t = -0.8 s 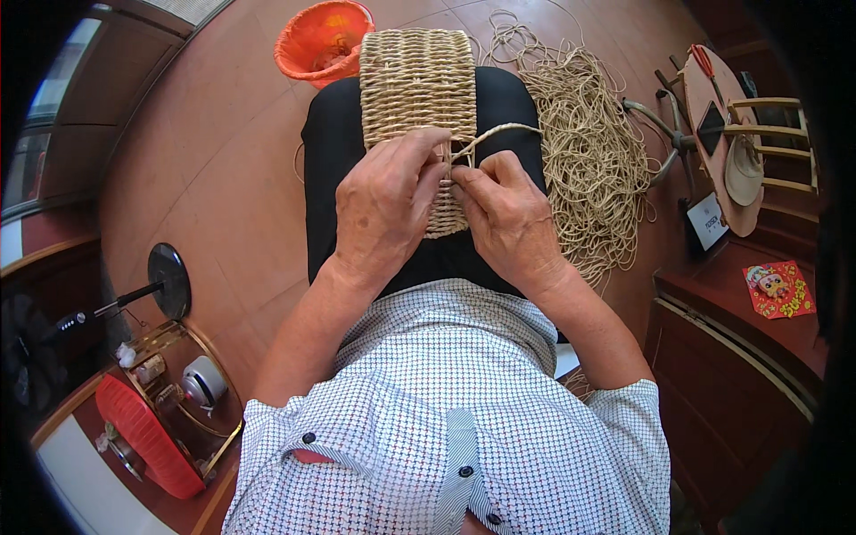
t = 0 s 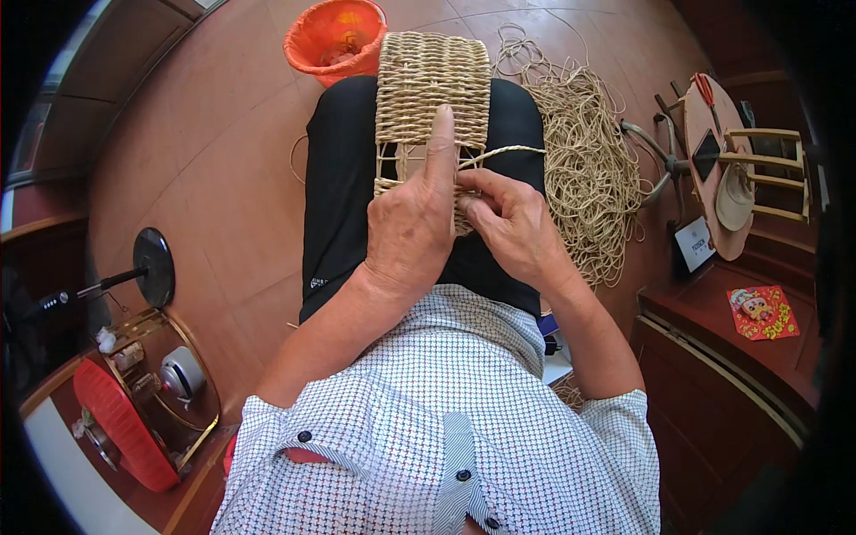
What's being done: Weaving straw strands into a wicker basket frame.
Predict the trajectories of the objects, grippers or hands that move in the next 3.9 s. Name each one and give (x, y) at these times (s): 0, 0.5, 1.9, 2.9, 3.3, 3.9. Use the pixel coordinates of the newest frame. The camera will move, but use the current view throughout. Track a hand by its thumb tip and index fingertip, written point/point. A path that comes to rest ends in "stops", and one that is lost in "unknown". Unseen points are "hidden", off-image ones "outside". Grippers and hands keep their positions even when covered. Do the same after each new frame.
straw weaving strand: (498, 151) (499, 164) (455, 124) (443, 116) (439, 123) (444, 151)
left hand: (441, 186)/(437, 110) (446, 185)/(444, 125) (391, 173)/(359, 131) (398, 170)/(395, 110) (382, 169)/(373, 98) (353, 162)/(365, 136)
right hand: (470, 201)/(458, 184) (467, 196)/(462, 176) (421, 217)/(428, 180) (420, 217)/(430, 177) (417, 218)/(427, 176) (415, 215)/(417, 174)

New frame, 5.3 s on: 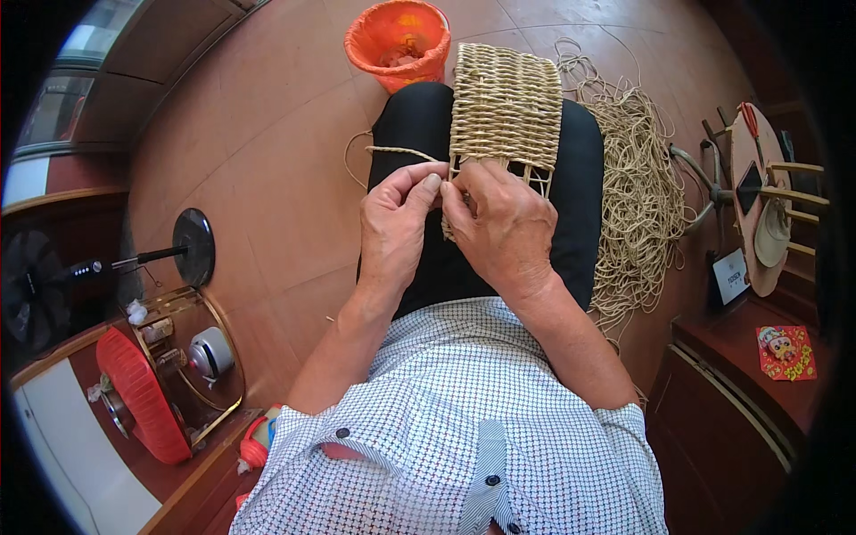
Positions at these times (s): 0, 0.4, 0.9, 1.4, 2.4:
straw weaving strand: (417, 154) (416, 129) (415, 121) (415, 137) (585, 160)
left hand: (432, 175)/(444, 165) (443, 175)/(429, 133) (447, 181)/(467, 135) (433, 164)/(438, 139) (481, 188)/(480, 180)
right hand: (447, 185)/(466, 192) (459, 189)/(467, 182) (478, 194)/(479, 177) (467, 200)/(463, 185) (674, 154)/(678, 131)

